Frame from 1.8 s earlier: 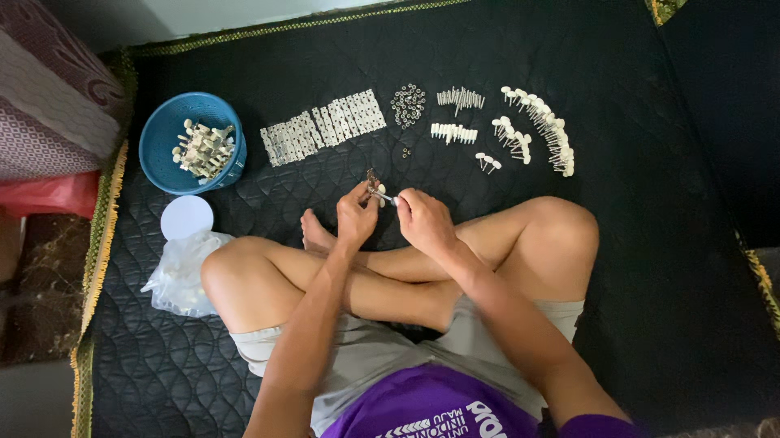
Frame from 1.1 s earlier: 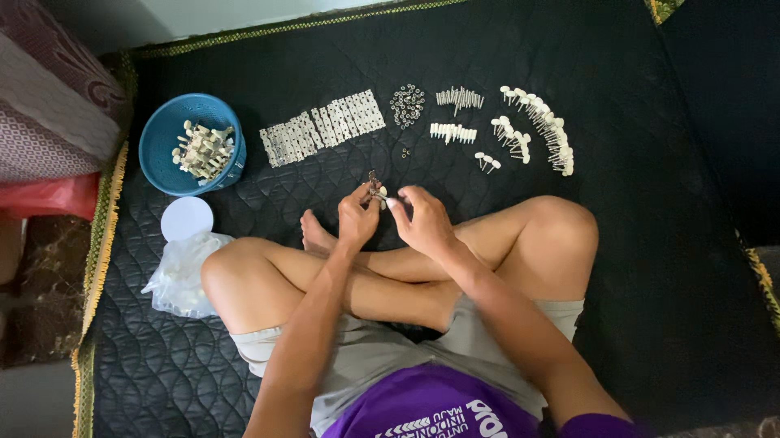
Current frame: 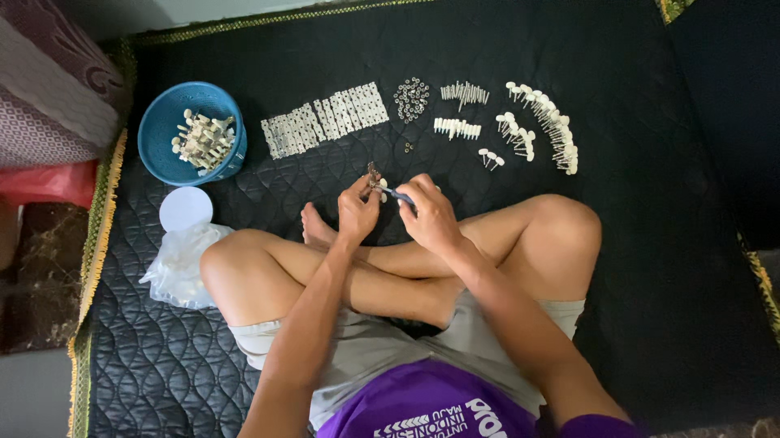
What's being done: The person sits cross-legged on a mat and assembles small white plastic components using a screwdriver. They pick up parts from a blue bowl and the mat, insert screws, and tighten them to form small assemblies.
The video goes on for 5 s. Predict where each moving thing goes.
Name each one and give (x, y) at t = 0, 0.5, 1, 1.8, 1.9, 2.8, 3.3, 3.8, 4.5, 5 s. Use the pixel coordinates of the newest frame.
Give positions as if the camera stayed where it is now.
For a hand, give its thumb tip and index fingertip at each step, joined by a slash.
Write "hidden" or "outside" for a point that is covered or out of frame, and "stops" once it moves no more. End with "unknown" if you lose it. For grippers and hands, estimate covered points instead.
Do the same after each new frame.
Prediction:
metal tuning peg plate assembly: (373, 180) (373, 179) (373, 180) (373, 180) (373, 180) (375, 181) (376, 182) (377, 184) (378, 183) (388, 192)
left hand: (376, 187)/(377, 171) (373, 188)/(376, 172) (375, 189)/(377, 173) (375, 190)/(378, 174) (376, 189)/(377, 173) (379, 189)/(381, 173) (379, 190)/(381, 173) (379, 191)/(379, 176) (381, 191)/(382, 175) (393, 203)/(398, 190)

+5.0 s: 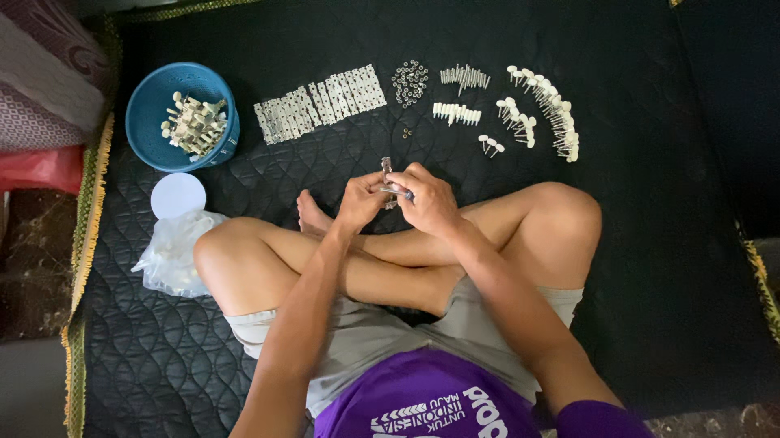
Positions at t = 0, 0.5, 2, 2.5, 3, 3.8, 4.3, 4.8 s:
dark-handled screwdriver: (397, 191) (401, 188) (400, 179) (410, 171) (433, 84) (416, 81) (432, 77) (415, 149)
right hand: (399, 191)/(391, 181) (396, 192)/(394, 187) (396, 188)/(405, 190) (410, 181)/(413, 186) (436, 101)/(440, 109) (423, 88)/(428, 88) (431, 92)/(427, 91) (401, 169)/(393, 165)

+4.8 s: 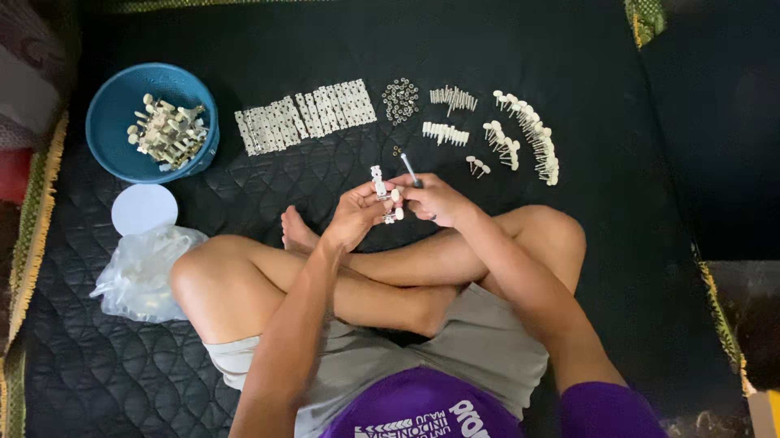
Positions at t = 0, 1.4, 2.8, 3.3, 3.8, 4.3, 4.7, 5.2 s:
dark-handled screwdriver: (412, 173) (459, 115) (410, 184) (421, 166) (573, 82) (541, 88) (539, 90) (577, 75)
white-knobbed tuning peg: (394, 196) (397, 195) (394, 199) (422, 165) (551, 95) (533, 101) (531, 101) hidden
right hand: (398, 192)/(389, 187) (463, 128)/(460, 127) (396, 199)/(395, 194) (421, 168)/(417, 161) (561, 94)/(558, 92) (536, 100)/(534, 101) (534, 102)/(535, 99) (568, 75)/(567, 92)

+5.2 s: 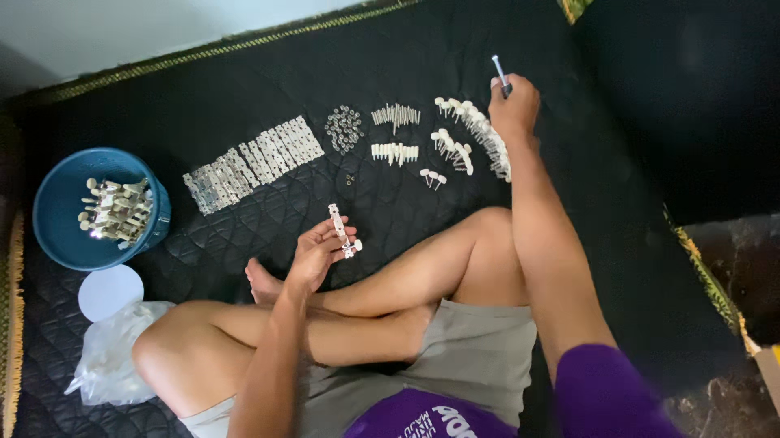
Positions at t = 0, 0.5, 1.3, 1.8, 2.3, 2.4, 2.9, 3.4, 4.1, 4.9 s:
dark-handled screwdriver: (502, 77) (367, 217) (352, 225) (343, 231) (340, 246) (340, 247) (338, 249) (339, 249) stops
metal tuning peg plate assembly: (341, 230) (326, 227) (326, 222) (298, 217) (293, 218) (295, 218) (298, 219) (308, 219) (320, 223) (322, 223)
left hand: (347, 237)/(349, 220) (334, 235)/(330, 215) (347, 242)/(342, 223) (326, 236)/(322, 219) (323, 237)/(317, 220) (324, 237)/(318, 221) (324, 237)/(319, 220) (323, 235)/(320, 222) (329, 235)/(328, 226) (326, 241)/(330, 232)
right hand: (494, 78)/(498, 94) (359, 230)/(355, 223) (345, 236)/(340, 234) (352, 243)/(339, 219) (341, 251)/(340, 242) (341, 252)/(340, 242) (339, 254)/(338, 243) (342, 254)/(340, 244) (347, 254)/(339, 261) (352, 250)/(340, 242)

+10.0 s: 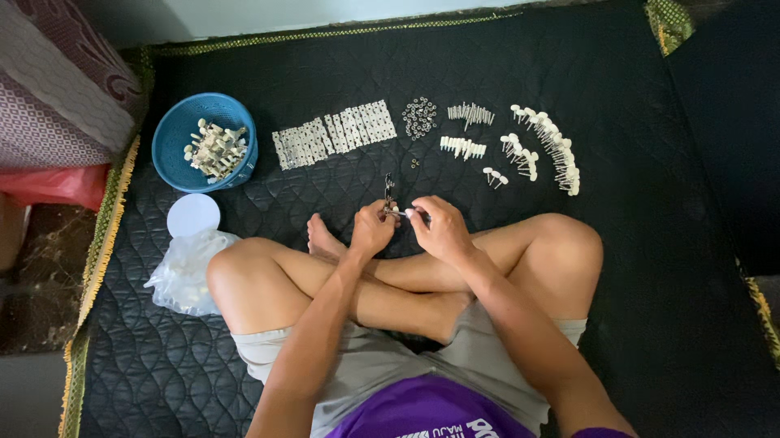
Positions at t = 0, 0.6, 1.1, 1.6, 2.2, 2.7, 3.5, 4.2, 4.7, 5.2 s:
dark-handled screwdriver: (407, 213) (406, 212) (406, 214) (409, 214) (410, 214) (414, 217) (411, 217) (423, 195) stops

